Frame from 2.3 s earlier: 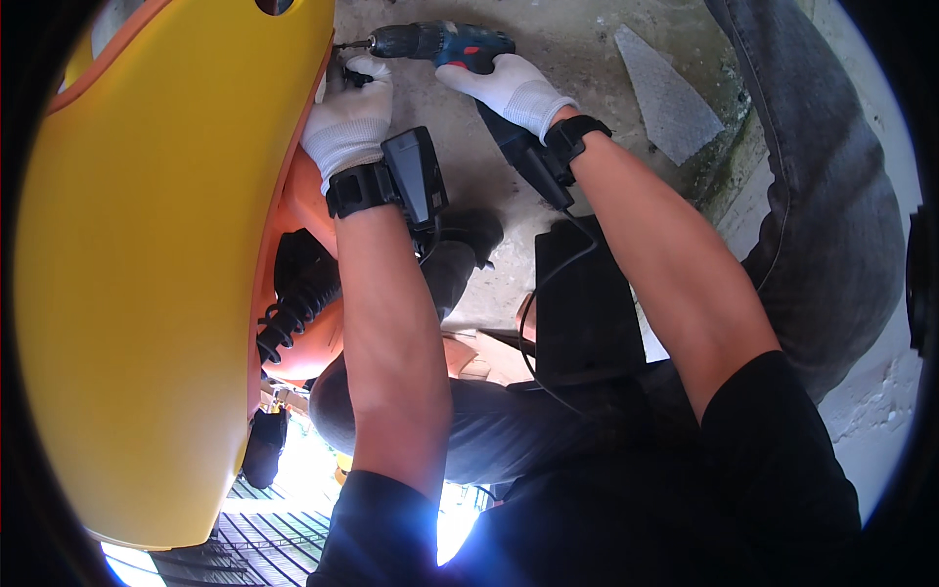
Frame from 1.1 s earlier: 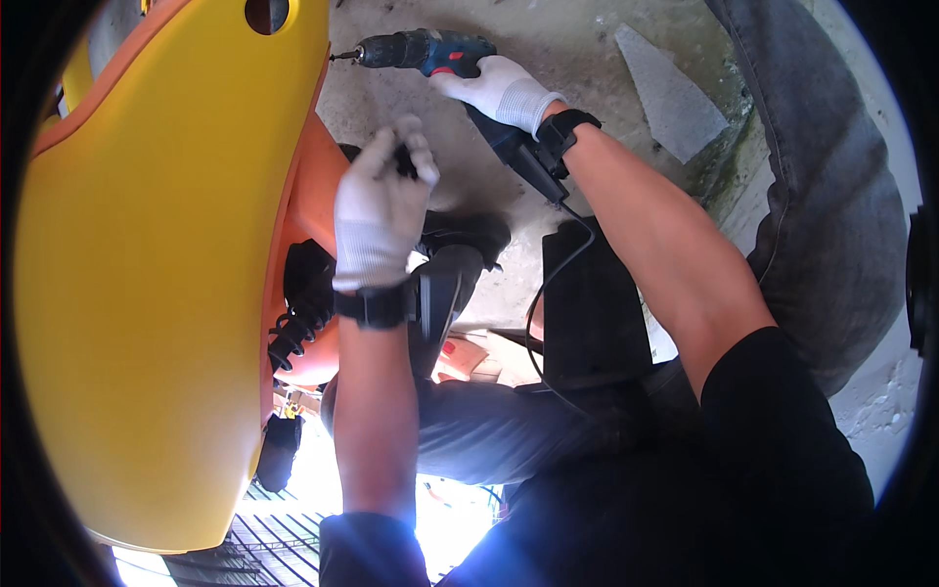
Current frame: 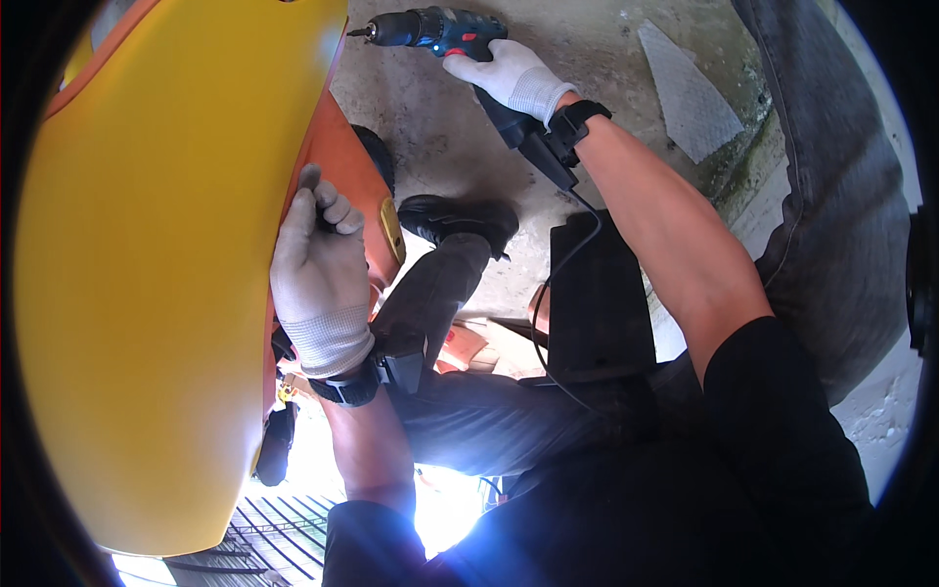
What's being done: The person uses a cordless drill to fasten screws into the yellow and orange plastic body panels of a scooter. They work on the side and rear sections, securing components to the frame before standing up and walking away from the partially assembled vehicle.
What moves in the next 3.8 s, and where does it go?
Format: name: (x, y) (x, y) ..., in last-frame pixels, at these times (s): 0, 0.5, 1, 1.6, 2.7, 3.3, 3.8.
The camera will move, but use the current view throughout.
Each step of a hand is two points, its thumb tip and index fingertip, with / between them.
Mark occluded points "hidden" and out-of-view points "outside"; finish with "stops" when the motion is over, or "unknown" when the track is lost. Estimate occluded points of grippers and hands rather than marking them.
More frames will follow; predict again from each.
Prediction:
blue and black cordless drill: (458, 37) (458, 35) (481, 18) (546, 33) outside (540, 551) (535, 551)
left hand: (301, 199)/(316, 171) (298, 201)/(317, 171) (312, 194)/(325, 166) (331, 189)/(364, 170) (351, 392)/(360, 381) (354, 388)/(373, 368) (324, 377)/(349, 357)
right hand: (445, 66)/(483, 73) (446, 67)/(481, 71) (460, 64)/(495, 41) (525, 70)/(553, 57) outside/(567, 532) (537, 516)/(537, 501) (522, 516)/(525, 501)

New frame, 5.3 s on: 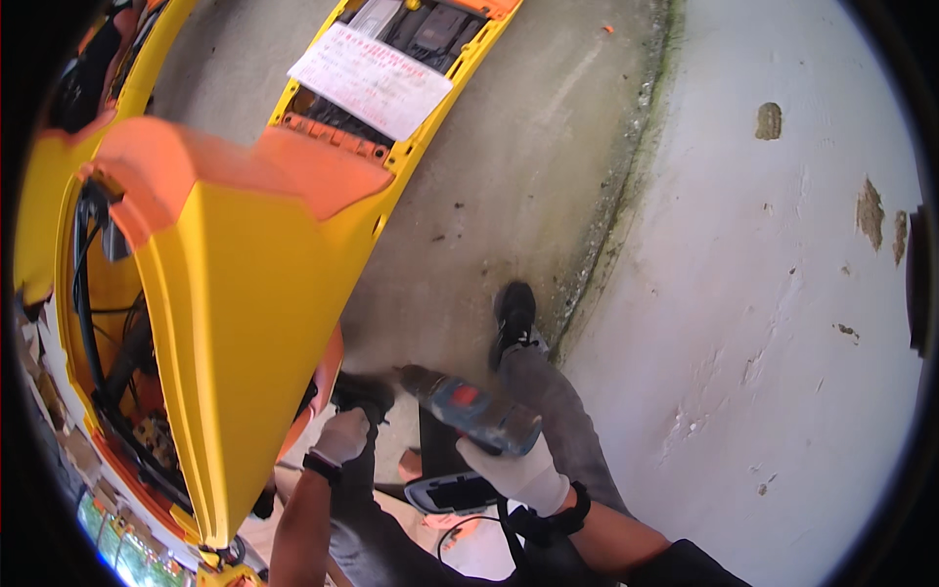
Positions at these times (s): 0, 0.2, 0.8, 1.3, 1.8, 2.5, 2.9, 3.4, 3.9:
blue and black cordless drill: (477, 414) (509, 404) outside (206, 538) (228, 503) (210, 498) (238, 482) (233, 520) (254, 551)
left hand: (367, 422)/(363, 422) (376, 435)/(373, 431) (213, 524)/(240, 522) (171, 480)/(190, 480) (175, 483)/(194, 487) (174, 477)/(186, 482) (148, 500)/(167, 495) (178, 512)/(193, 484) (171, 513)/(186, 486)
right hand: (464, 446)/(469, 421) (488, 434)/(492, 416) (437, 582)/(460, 561) (211, 521)/(209, 504) (226, 518)/(233, 499) (213, 505)/(223, 498) (244, 497)/(242, 463) (223, 534)/(227, 511) (235, 540)/(235, 524)

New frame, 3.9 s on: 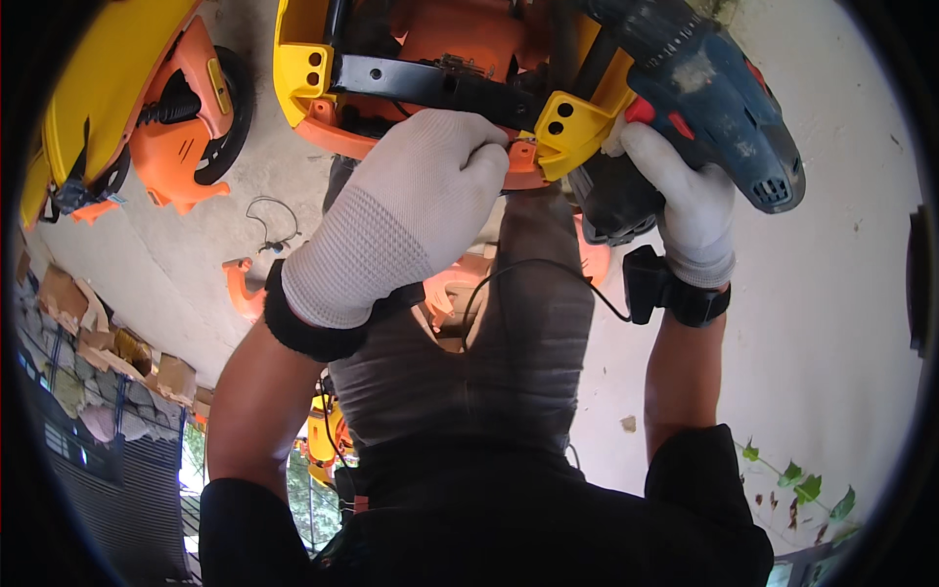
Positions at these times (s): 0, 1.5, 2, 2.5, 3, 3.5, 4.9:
blue and black cordless drill: (701, 106) hidden hidden (676, 161) (676, 162) (674, 161) (628, 356)
left hand: (507, 159)/(505, 131) (496, 142)/(524, 120) (495, 149)/(494, 133) (441, 193)/(470, 128) (493, 179)/(527, 109) (504, 172)/(532, 125) (461, 225)/(485, 224)

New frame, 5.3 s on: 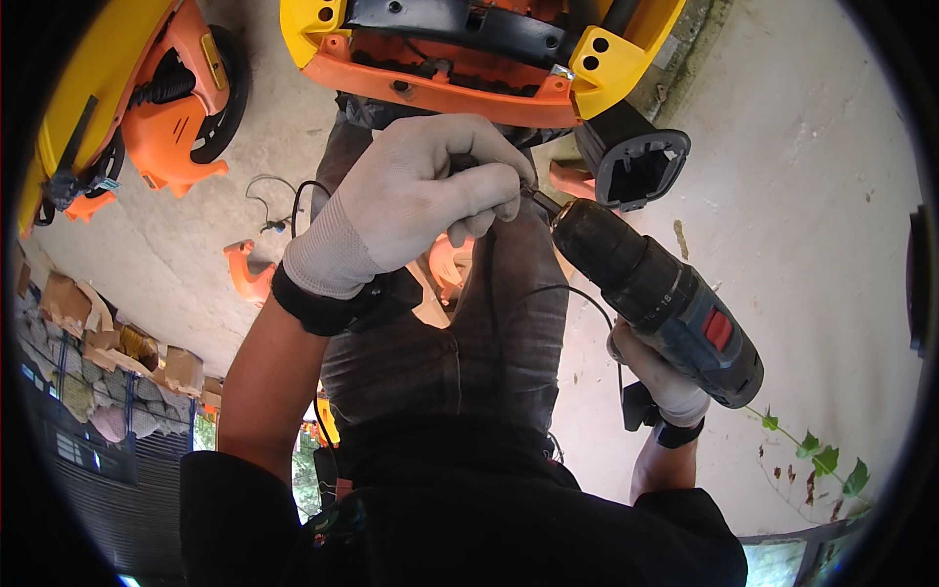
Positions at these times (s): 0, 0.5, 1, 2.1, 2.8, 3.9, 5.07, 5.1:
blue and black cordless drill: (675, 314) (669, 287) (665, 276) (673, 282) (629, 311) (652, 293) (658, 280) (661, 281)
small dark screw: (525, 189) (539, 173) (546, 146) (560, 132) (570, 103) (578, 90) hidden hidden
left hand: (505, 174)/(515, 182) (520, 167)/(534, 171) (528, 131)/(539, 130) (492, 111)/(515, 9) (545, 108)/(554, 23) (561, 108)/(548, 45) (557, 94)/(554, 49) (559, 101)/(554, 48)
right hand: (628, 327)/(627, 311) (619, 349)/(609, 278) (607, 338)/(596, 287) (615, 327)/(610, 272) (559, 313)/(570, 297) (580, 325)/(595, 294) (603, 304)/(618, 282) (605, 305)/(619, 282)

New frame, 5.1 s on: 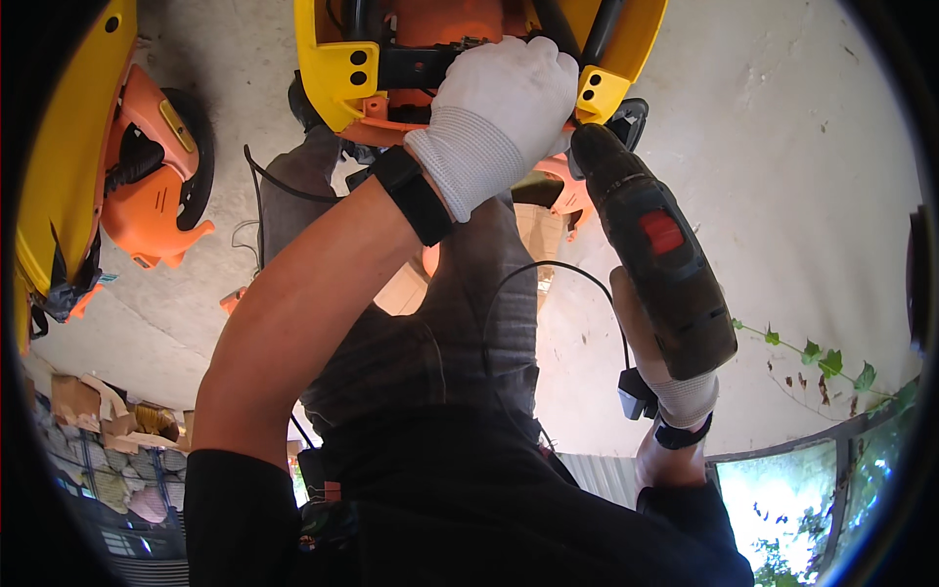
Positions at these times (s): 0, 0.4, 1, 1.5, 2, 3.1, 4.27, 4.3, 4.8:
blue and black cordless drill: (659, 257) (663, 253) (629, 259) (712, 322) (705, 258) (654, 261) (622, 271) (622, 269) (609, 228)
small dark screw: hidden hidden hidden hidden hidden (418, 202) (409, 137) (410, 134) (397, 122)
left hand: (548, 119)/(538, 73) (550, 120)/(542, 72) (540, 115)/(541, 70) (552, 127)/(540, 70) (478, 220)/(502, 208) (389, 184)/(420, 200) (382, 122)/(422, 155) (382, 120)/(422, 151) (378, 153)/(393, 183)
right hand: (621, 283)/(628, 264) (628, 288)/(630, 271) (635, 260)/(653, 237) (695, 310)/(717, 266) (662, 288)/(669, 267) (601, 316)/(606, 281) (584, 277)/(590, 239) (582, 276)/(591, 234) (565, 248)/(581, 219)

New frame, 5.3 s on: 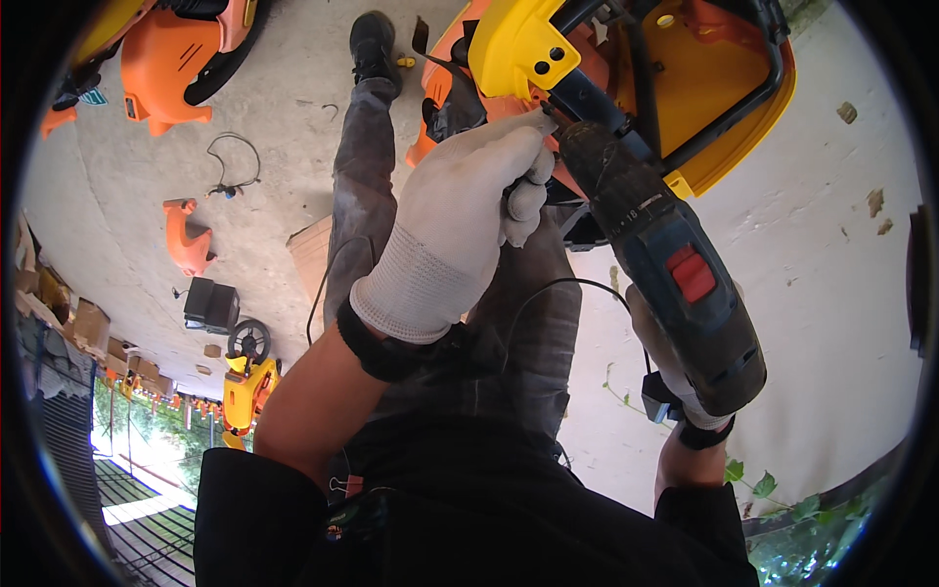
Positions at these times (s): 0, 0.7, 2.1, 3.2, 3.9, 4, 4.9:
blue and black cordless drill: (675, 274) (670, 265) (623, 273) (578, 284) (699, 322) (709, 314) (726, 223)
left hand: (530, 152)/(532, 189) (526, 127)/(541, 168) (508, 118)/(473, 116) (518, 120)/(472, 121) (548, 157)/(579, 160) (587, 195)/(609, 203) (656, 207)/(651, 202)
right hand: (623, 304)/(651, 261) (626, 291)/(647, 263) (584, 301)/(615, 269) (607, 288)/(634, 246) (657, 346)/(672, 316) (675, 339)/(688, 307) (716, 261)/(731, 225)

